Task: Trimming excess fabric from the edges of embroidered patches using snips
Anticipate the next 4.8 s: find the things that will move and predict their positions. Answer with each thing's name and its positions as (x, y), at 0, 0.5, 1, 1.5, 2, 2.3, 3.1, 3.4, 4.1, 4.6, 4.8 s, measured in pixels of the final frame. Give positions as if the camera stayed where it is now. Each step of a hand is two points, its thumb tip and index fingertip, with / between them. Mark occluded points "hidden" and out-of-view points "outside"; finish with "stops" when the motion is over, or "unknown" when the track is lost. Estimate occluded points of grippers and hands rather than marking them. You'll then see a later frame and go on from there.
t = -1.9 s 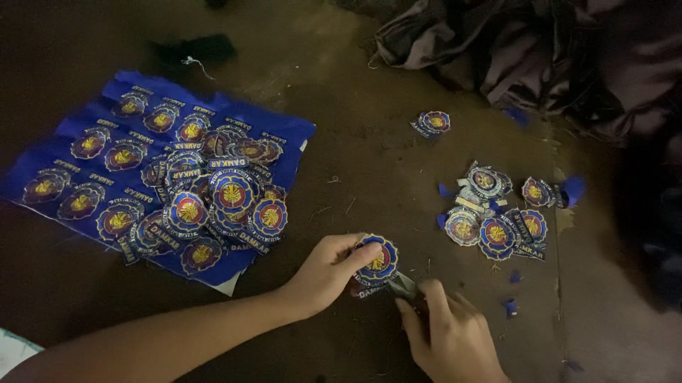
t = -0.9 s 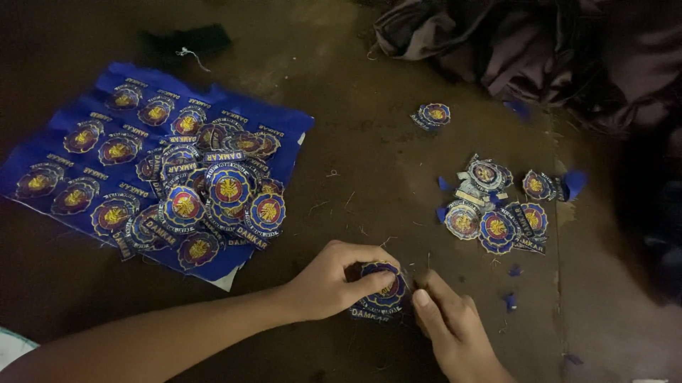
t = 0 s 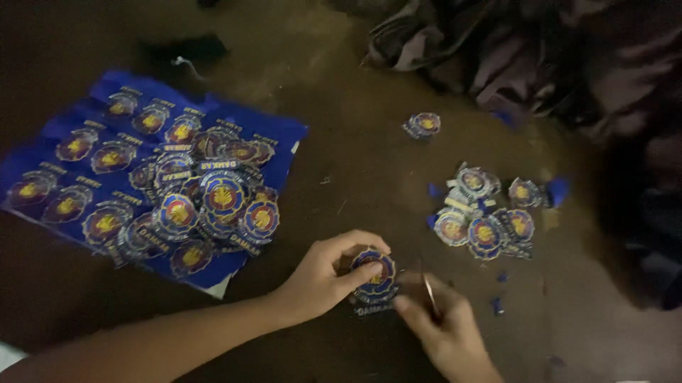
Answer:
blue and red embroidered DAMKAR patch: (373, 279) (400, 257) (404, 253) (406, 255) (406, 254) (408, 252) (383, 253) (382, 255) (379, 250) stops
small metal thread snips: (430, 297) (450, 293) (452, 287) (452, 290) (450, 290) (450, 287) (402, 288) (399, 288) stops
left hand: (376, 272)/(385, 253) (375, 295)/(384, 285) (375, 288)/(383, 287) (378, 274)/(381, 279) (379, 291)/(383, 288) (381, 291)/(383, 283) (376, 274)/(380, 270) (378, 280)/(381, 274) stops
right hand: (399, 305)/(399, 283) (415, 286)/(407, 292) (418, 281)/(415, 290) (421, 282)/(419, 287) (422, 281)/(419, 292) (421, 280)/(417, 288) (397, 301)/(411, 277) (399, 301)/(407, 282) (393, 306)/(398, 291) stops

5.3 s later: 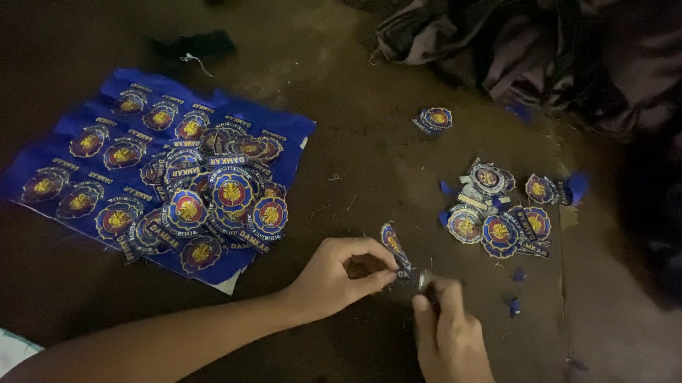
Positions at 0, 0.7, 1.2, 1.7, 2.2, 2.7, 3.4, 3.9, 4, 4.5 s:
blue and red embroidered DAMKAR patch: (395, 251) (399, 273) (392, 279) (397, 280) (400, 275) (380, 252) (373, 255) (374, 258) (374, 258) (373, 252)
small metal thread snips: (426, 288) (451, 298) (444, 297) (426, 307) (464, 295) (460, 291) (407, 293) (403, 296) (402, 295) (415, 294)
left hand: (389, 282)/(394, 276) (390, 282)/(394, 243) (373, 247)/(376, 245) (347, 211)/(352, 237) (390, 307)/(399, 293) (380, 287)/(386, 279) (382, 284)/(379, 285) (378, 287)/(372, 288) (380, 288)/(372, 287) (380, 279)/(375, 282)
right hand: (421, 302)/(424, 292) (415, 294)/(435, 282) (412, 296)/(432, 286) (445, 320)/(433, 280) (423, 293)/(437, 274) (427, 287)/(432, 272) (411, 301)/(417, 296) (408, 306)/(413, 297) (409, 309)/(414, 299) (419, 301)/(428, 296)

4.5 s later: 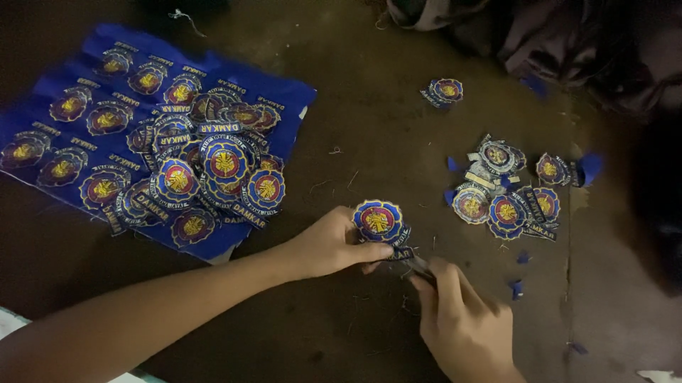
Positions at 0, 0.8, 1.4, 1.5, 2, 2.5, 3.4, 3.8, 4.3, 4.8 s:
small metal thread snips: (422, 270) (418, 267) (410, 266) (410, 266) (409, 265) (406, 264) (421, 260) (415, 265) (412, 265) (407, 265)
left hand: (386, 254)/(382, 257) (388, 256)/(384, 253) (391, 260)/(380, 256) (391, 259)/(378, 254) (388, 261)/(377, 259) (388, 258)/(375, 260) (382, 257)/(380, 255) (379, 258)/(384, 252) (378, 259)/(387, 250) (382, 261)/(393, 243)
right hand: (425, 277)/(436, 272) (424, 274)/(435, 255) (419, 275)/(431, 260) (422, 278)/(431, 260) (422, 276)/(430, 264) (419, 272)/(427, 266) (426, 269)/(436, 260) (415, 275)/(428, 263) stops

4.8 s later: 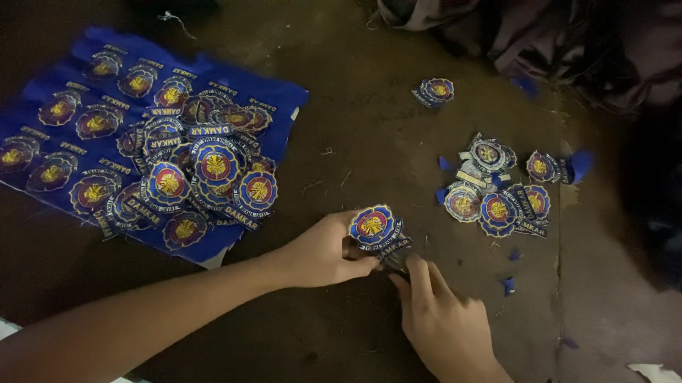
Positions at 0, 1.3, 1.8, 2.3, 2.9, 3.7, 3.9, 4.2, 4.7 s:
right hand: (402, 279)/(416, 264) (403, 280)/(417, 266) (402, 280)/(414, 265) (399, 284)/(410, 273) (403, 278)/(412, 259) (403, 284)/(401, 260) (400, 284)/(408, 277) (398, 279)/(409, 278) (408, 281)/(410, 266)

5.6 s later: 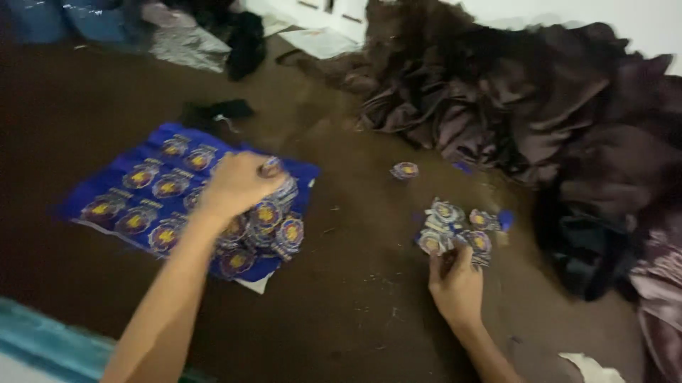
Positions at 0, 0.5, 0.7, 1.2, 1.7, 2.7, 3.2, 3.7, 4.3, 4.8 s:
blue and red embroidered DAMKAR patch: (273, 170) (251, 190) (242, 199) stops
blue and red embroidered DAMKAR patch: (455, 233) (455, 233) (455, 233) (469, 235) (468, 223) (394, 221) (389, 222) (389, 229) (378, 221) (374, 239)
small metal thread snips: (449, 256) (494, 224) (493, 226) (502, 229) (499, 235) (420, 258) (412, 266) (408, 268) (419, 270) (427, 263)
left hand: (281, 180)/(269, 190) (260, 210)/(232, 165) (335, 216)/(326, 169) (403, 302)/(407, 291) (403, 276)/(402, 273) (381, 249)/(379, 245) (379, 241)/(381, 241) (378, 241)/(378, 232) (373, 242)/(378, 230) (379, 256)/(380, 252)
right hand: (436, 256)/(454, 246) (489, 230)/(488, 238) (476, 229)/(478, 238) (483, 234)/(493, 239) (483, 233)/(485, 222) (400, 254)/(396, 245) (390, 263)/(388, 254) (388, 267)/(383, 257) (400, 259)/(414, 236) (402, 260)/(393, 255)

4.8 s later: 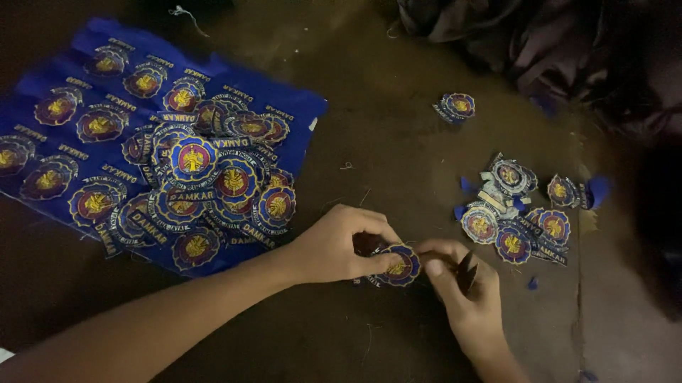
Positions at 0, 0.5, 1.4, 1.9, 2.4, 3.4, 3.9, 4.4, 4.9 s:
blue and red embroidered DAMKAR patch: (392, 265) (392, 269) (390, 275) (390, 283) (403, 245) (397, 254) (409, 251) (407, 255) (410, 241)
small metal thread snips: (466, 272) (485, 259) (422, 292) (401, 302) (411, 280) (430, 253) (456, 270) (451, 278) (425, 261)
left hand: (397, 265)/(400, 256) (396, 273)/(399, 261) (404, 280)/(396, 265) (404, 273)/(405, 261) (393, 236)/(398, 228) (394, 236)/(400, 235) (396, 245)/(400, 233) (403, 251)/(408, 240) (397, 243)/(401, 244)
right hand: (429, 264)/(417, 252) (447, 247)/(438, 251) (422, 276)/(424, 249) (425, 264)/(422, 255) (402, 277)/(428, 252) (430, 253)/(435, 256) (428, 255)/(424, 266) (427, 261)/(429, 259) (417, 273)/(440, 258)

